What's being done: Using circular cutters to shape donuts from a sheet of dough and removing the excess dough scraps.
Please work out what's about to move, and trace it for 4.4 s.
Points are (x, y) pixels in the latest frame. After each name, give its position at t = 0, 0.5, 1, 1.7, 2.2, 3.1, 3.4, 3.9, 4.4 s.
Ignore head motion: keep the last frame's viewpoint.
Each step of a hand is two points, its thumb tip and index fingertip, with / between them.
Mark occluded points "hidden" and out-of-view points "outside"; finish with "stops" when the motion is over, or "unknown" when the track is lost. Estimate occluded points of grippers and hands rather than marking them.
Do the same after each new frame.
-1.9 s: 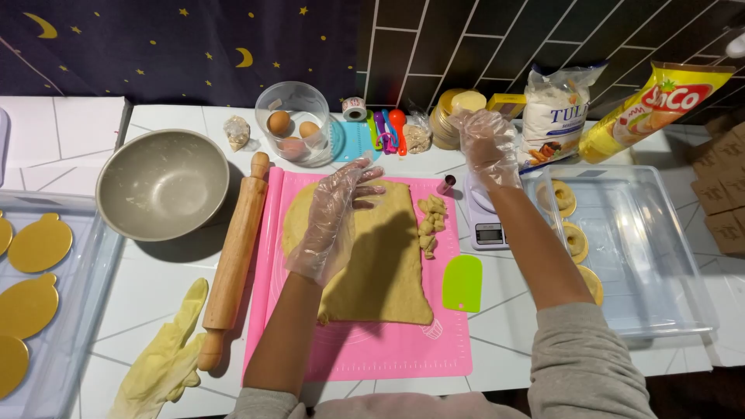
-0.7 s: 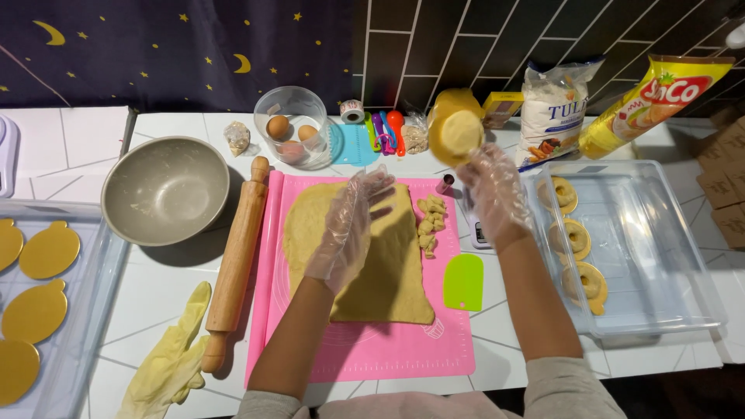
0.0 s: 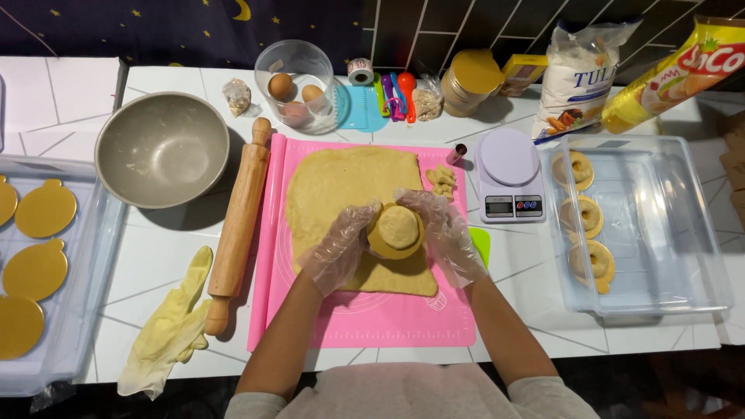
dough round on a gold cake board: (397, 229) (396, 234) (402, 242) (399, 211) (396, 200) (400, 209) (399, 205) (384, 231) (371, 223)
left hand: (370, 209)/(380, 206) (373, 213)/(376, 219) (385, 216)/(385, 221) (372, 208)/(375, 194) (378, 197)/(396, 197) (381, 208)/(386, 202) (383, 211)/(387, 198) (353, 200)/(388, 196) (351, 198)/(384, 183)
right hand: (439, 202)/(402, 201) (426, 209)/(392, 204) (415, 208)/(397, 206) (423, 202)/(414, 184) (420, 200)/(414, 184) (424, 197)/(417, 181) (417, 203)/(414, 178) (395, 210)/(396, 189) (371, 249)/(387, 198)

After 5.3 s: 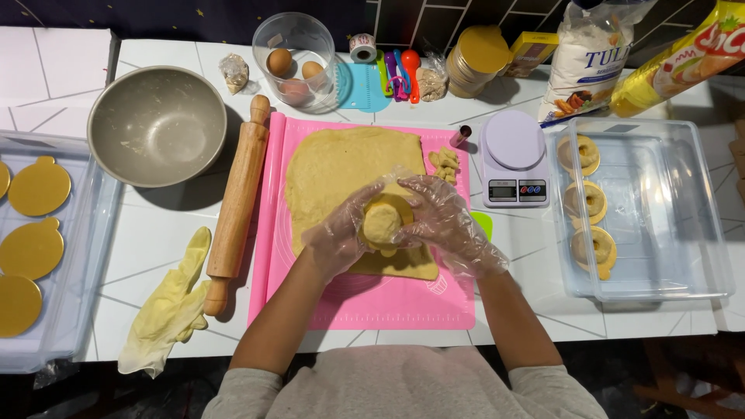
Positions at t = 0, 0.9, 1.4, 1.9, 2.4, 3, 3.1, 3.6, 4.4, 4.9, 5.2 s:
dough round on a gold cake board: (383, 222) (375, 199) (373, 200) (377, 199) (380, 200) (373, 202) stops
left hand: (365, 215)/(375, 188) (347, 165)/(380, 160) (347, 172)/(391, 162) (362, 198)/(395, 190) (356, 169)/(388, 172) (348, 175)/(375, 179) (348, 176)/(379, 180) (353, 178)/(383, 184) (344, 185)/(382, 188) (344, 177)/(382, 181) (348, 178)/(381, 182)
right hand: (404, 234)/(406, 181) (384, 231)/(396, 175) (370, 228)/(377, 190) (372, 246)/(376, 201) (378, 242)/(379, 191) (361, 240)/(375, 182) (361, 239)/(378, 179) (377, 247)/(397, 176) (363, 253)/(370, 194) (362, 255)/(369, 200) (372, 247)/(380, 193)

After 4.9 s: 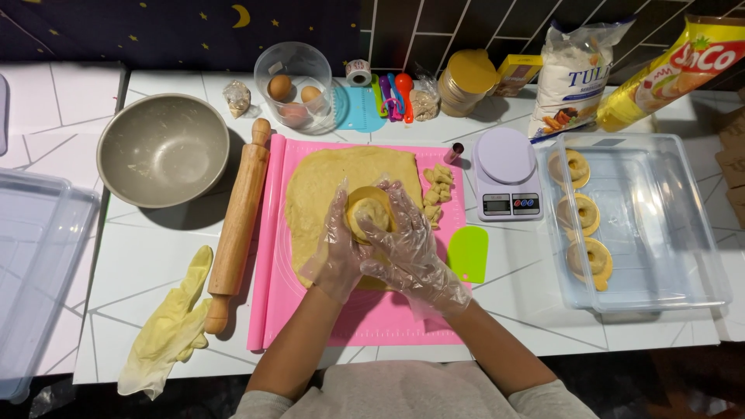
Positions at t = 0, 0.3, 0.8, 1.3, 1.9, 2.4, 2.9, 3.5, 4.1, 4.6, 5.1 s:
small metal tube cutter: (454, 154) (454, 154) (454, 154) (454, 154) (454, 154) (454, 154) (454, 154) (454, 154) (452, 148) (370, 216) (375, 220)
left hand: (341, 190)/(378, 194) (345, 191)/(377, 194) (342, 185)/(374, 187) (343, 194)/(367, 194) (346, 192)/(372, 195) (381, 214)/(344, 196) (346, 186)/(381, 184) (349, 195)/(370, 192) (329, 187)/(370, 178) (334, 196)/(370, 183) (340, 195)/(377, 185)
right hand: (359, 266)/(365, 212) (369, 257)/(375, 205) (355, 261)/(365, 209) (364, 251)/(363, 200) (364, 249)/(357, 213) (375, 254)/(365, 221) (377, 249)/(380, 194) (364, 251)/(372, 208) (438, 160)/(455, 150) (394, 229)/(377, 218) (373, 223)/(385, 216)

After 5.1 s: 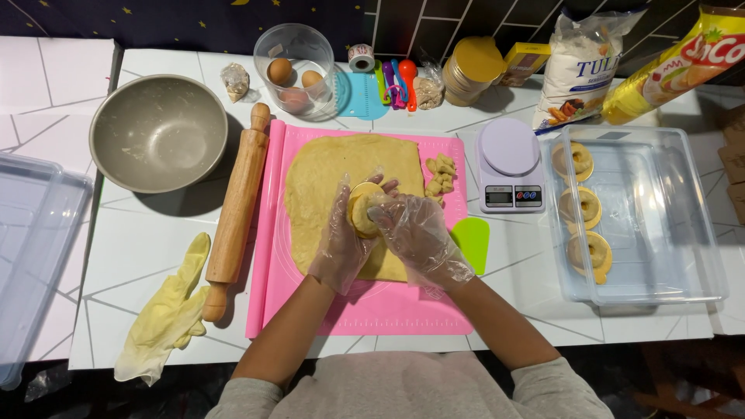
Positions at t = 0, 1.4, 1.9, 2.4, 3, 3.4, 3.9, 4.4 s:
left hand: (341, 184)/(379, 174) (337, 182)/(379, 173) (340, 184)/(376, 172) (344, 186)/(359, 164) (355, 189)/(394, 188) (341, 192)/(380, 178) (337, 187)/(376, 180) (342, 182)/(388, 182)
right hand: (375, 213)/(387, 206) (381, 225)/(377, 212) (377, 223)/(382, 208) (371, 218)/(380, 203) (374, 230)/(392, 214) (364, 220)/(378, 204) (372, 217)/(368, 191) (386, 236)/(386, 225)

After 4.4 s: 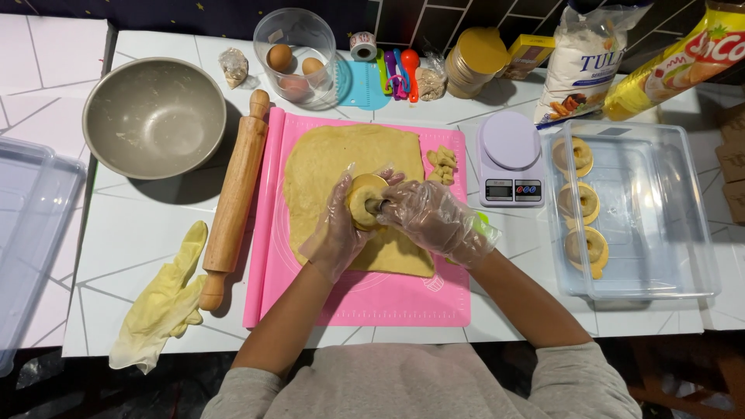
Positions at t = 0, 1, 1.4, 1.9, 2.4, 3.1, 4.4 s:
small metal tube cutter: (375, 206) (375, 208) (374, 201) (375, 197) (378, 197) (458, 184) (472, 184)
left hand: (345, 171)/(391, 172) (357, 162)/(378, 181) (342, 172)/(374, 160) (341, 167)/(380, 162) (342, 169)/(379, 163) (332, 176)/(374, 165) (327, 175)/(369, 164)
right hand: (387, 227)/(388, 216) (380, 219)/(395, 217) (359, 206)/(379, 216) (373, 205)/(380, 207) (385, 202)/(386, 201) (476, 160)/(458, 180) (484, 169)/(475, 178)

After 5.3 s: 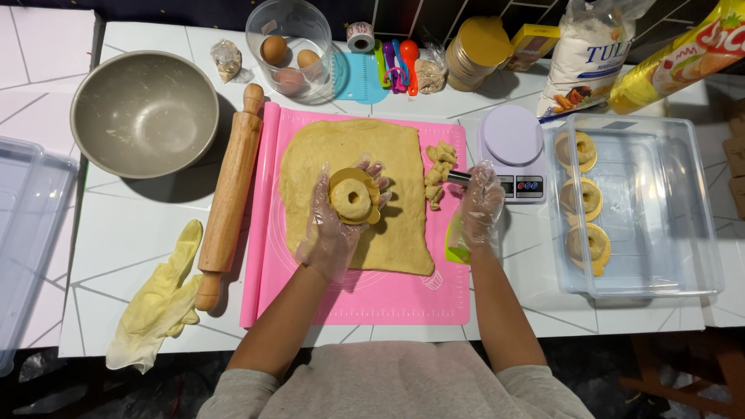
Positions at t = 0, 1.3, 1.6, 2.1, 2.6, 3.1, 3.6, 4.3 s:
small metal tube cutter: (459, 178) (457, 177) (456, 176) (461, 176) (461, 174) (456, 176) (463, 169) (469, 167)
right hand: (481, 166)/(462, 182) (468, 169)/(457, 183) (469, 166)/(455, 171) (445, 169)/(457, 176) (439, 172)/(457, 180) (476, 169)/(470, 185) stops

